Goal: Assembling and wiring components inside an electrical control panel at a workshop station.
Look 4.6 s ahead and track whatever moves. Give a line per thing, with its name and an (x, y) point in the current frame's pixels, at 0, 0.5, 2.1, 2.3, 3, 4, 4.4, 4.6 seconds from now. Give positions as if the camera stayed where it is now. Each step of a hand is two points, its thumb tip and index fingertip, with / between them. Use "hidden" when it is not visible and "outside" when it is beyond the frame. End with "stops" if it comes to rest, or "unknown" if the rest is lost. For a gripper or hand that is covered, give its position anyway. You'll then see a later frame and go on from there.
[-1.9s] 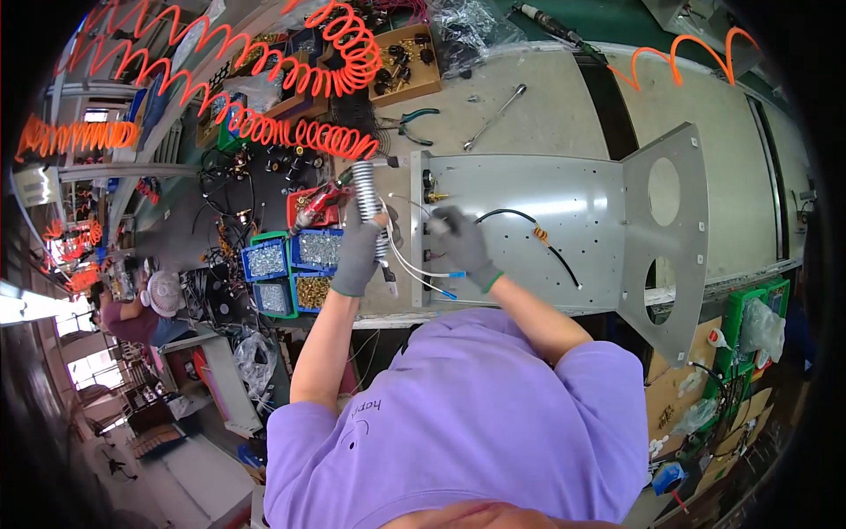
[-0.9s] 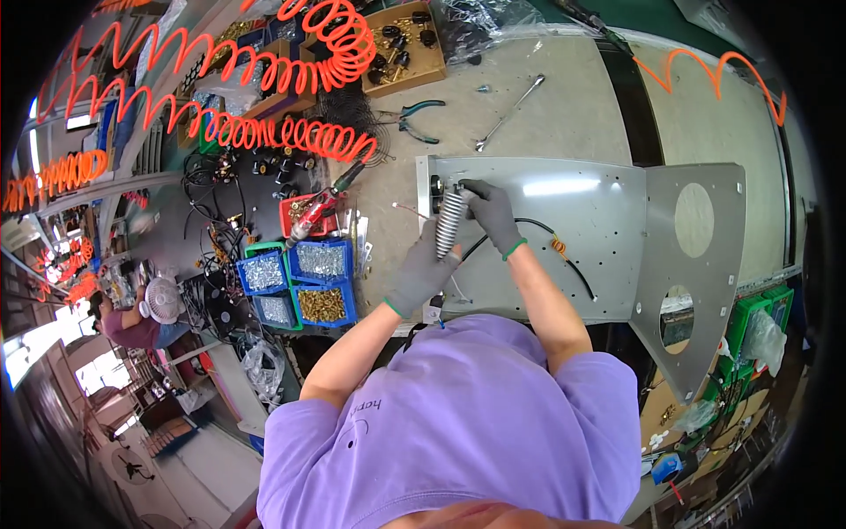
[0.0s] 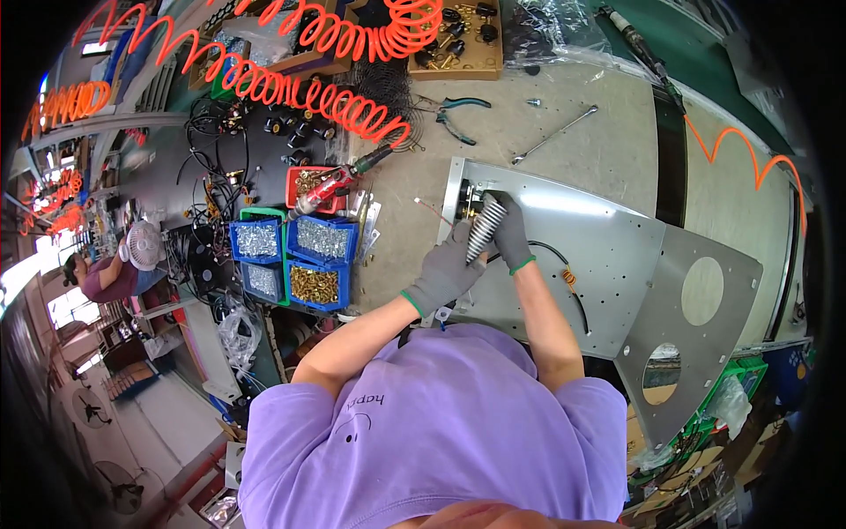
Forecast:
silver coiled heating element with wires: (477, 242) (479, 238) (485, 239) (483, 238) (480, 239) (466, 235) (450, 231) (442, 225)

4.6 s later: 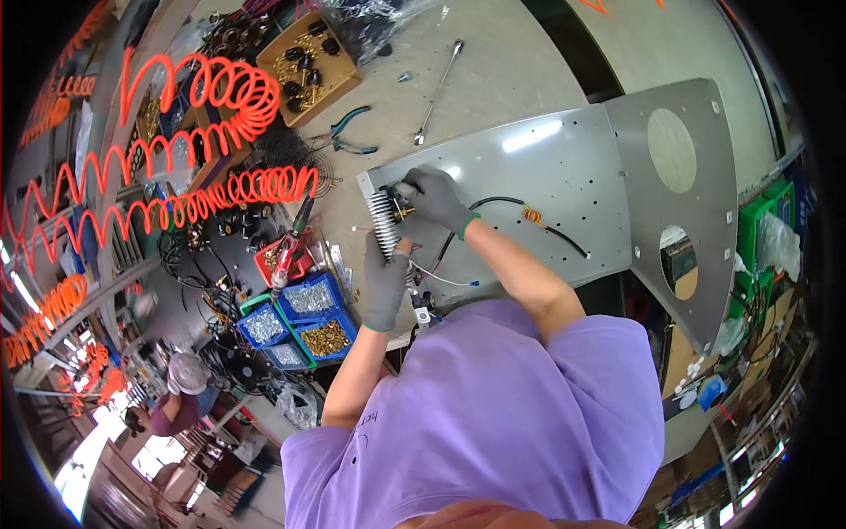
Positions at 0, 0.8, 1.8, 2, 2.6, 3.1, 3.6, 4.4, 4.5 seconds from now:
silver coiled heating element with wires: (387, 237) (389, 233) (394, 224) (395, 223) (395, 216) (399, 215) stops

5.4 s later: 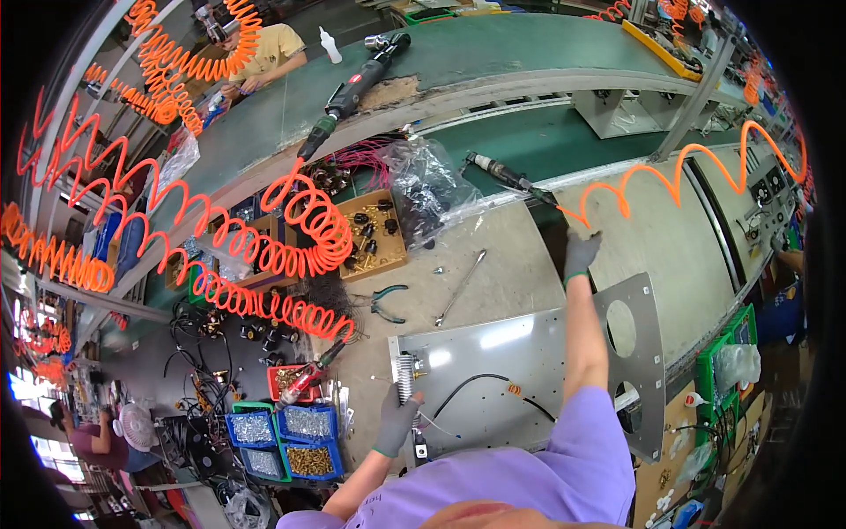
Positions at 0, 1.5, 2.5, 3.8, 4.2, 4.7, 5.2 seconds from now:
silver coiled heating element with wires: (406, 384) (409, 383) (406, 374) (409, 376) (394, 373) (387, 383) (388, 386)
pneumatic ratchet wrench with white collar: (506, 175) (512, 225) (485, 410) (456, 403) stops
left hand: (419, 395)/(413, 389) (422, 395)/(418, 393) (419, 378)/(416, 379) (404, 355)/(380, 335) (396, 346)/(380, 335) (397, 343)/(387, 327) (396, 343)/(389, 330)
right hand: (572, 229)/(597, 229) (507, 210)/(505, 217) (477, 390)/(472, 390) (439, 393)/(437, 389) (438, 393)/(437, 387) (437, 396)/(437, 389) (438, 397)/(440, 393)

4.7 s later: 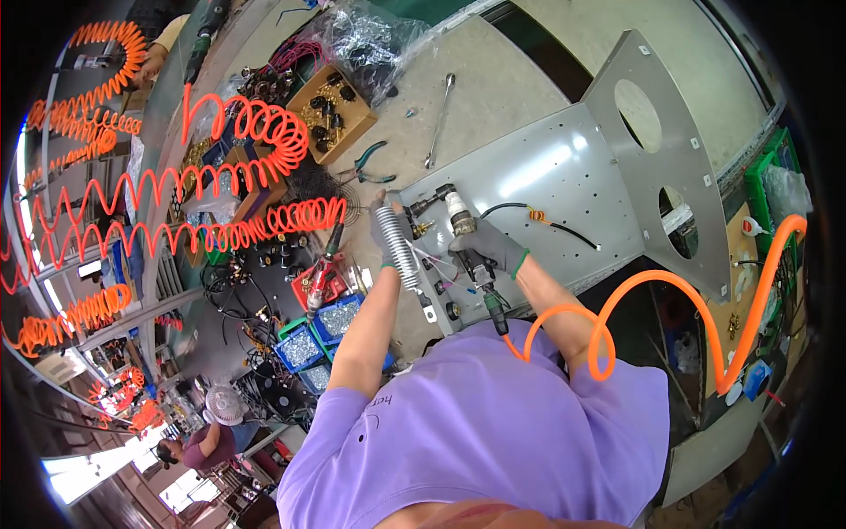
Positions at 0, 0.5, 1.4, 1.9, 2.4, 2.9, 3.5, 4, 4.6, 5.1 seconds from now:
pneumatic ratchet wrench with white collar: (471, 247) (472, 247) (471, 246) (471, 248) (471, 247) (471, 248) (472, 247) (423, 20) outside (421, 10)
left hand: (396, 203)/(380, 192) (395, 204)/(383, 194) (394, 203)/(384, 192) (392, 201)/(385, 192) (393, 199)/(393, 186) (395, 201)/(394, 187) (396, 201)/(391, 188) (404, 201)/(398, 189) (411, 205)/(401, 193) (413, 209)/(400, 200)
right hand: (454, 246)/(453, 239) (455, 247)/(457, 242) (456, 249)/(458, 242) (456, 250)/(457, 243) (458, 249)/(461, 243) (458, 249)/(460, 245) (461, 248)/(462, 240) (476, 17)/(469, 21) outside (465, 6)/(447, 10)

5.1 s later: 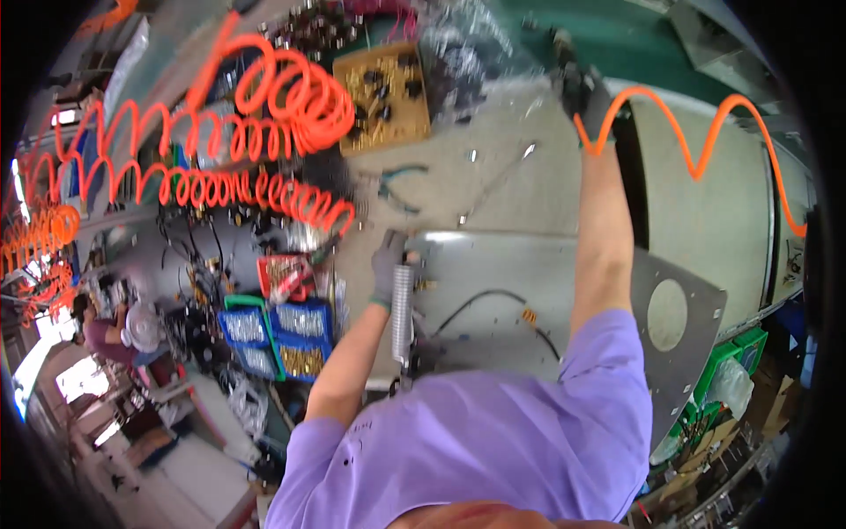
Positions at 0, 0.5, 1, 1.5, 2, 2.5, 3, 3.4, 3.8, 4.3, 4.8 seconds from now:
pneumatic ratchet wrench with white collar: (571, 79) (577, 62) stops
double-ended steel socket wrench: (500, 183) (500, 183) (500, 183) (500, 183) (500, 183) (496, 180) (504, 252) (487, 257) (483, 257) (458, 299) (438, 271)
left hand: (420, 251)/(410, 233) (415, 244)/(413, 227) (417, 239)/(414, 223) (417, 240)/(415, 222) (418, 239)/(416, 222) (420, 278)/(389, 245) (416, 288)/(407, 265) (416, 289)/(403, 268) (415, 288)/(403, 268) (417, 287)/(402, 265) (422, 287)/(406, 263)
right hand: (589, 77)/(570, 67) (470, 258)/(462, 252) (436, 266)/(431, 272) (430, 276)/(431, 277) (426, 273)/(430, 271) (495, 194)/(492, 177) (496, 232)/(490, 244) (475, 253)/(479, 243) (480, 251)/(478, 249) (457, 285)/(454, 288) (424, 275)/(436, 277)

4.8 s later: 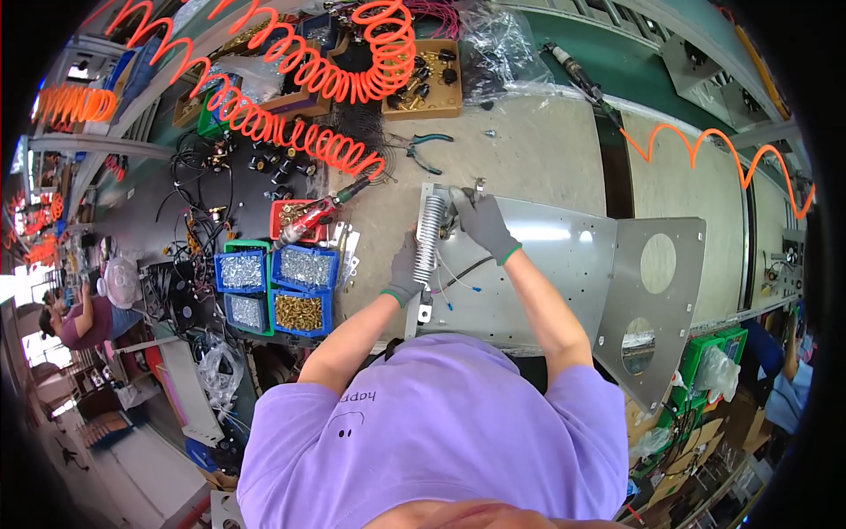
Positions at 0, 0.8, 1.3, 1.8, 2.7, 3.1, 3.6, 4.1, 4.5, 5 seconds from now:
double-ended steel socket wrench: (464, 208) (461, 188) (457, 208) (458, 219) (449, 262) (450, 246) (439, 234) (450, 195) (447, 221) (450, 200)
left hand: (430, 251)/(417, 228) (432, 255)/(418, 227) (423, 256)/(405, 225) (407, 255)/(411, 236) (440, 272)/(431, 268) (441, 275)/(428, 261) (440, 273)/(430, 267) (440, 276)/(427, 272) (442, 279)/(430, 273) (440, 281)/(429, 281)
right hand: (449, 214)/(455, 225) (443, 191)/(447, 197) (450, 202)/(453, 216) (448, 219)/(453, 232) (451, 211)/(455, 205) (442, 233)/(448, 235) (442, 226)/(449, 241) (455, 148)/(455, 175) (454, 187)/(458, 209) (456, 153)/(460, 181)

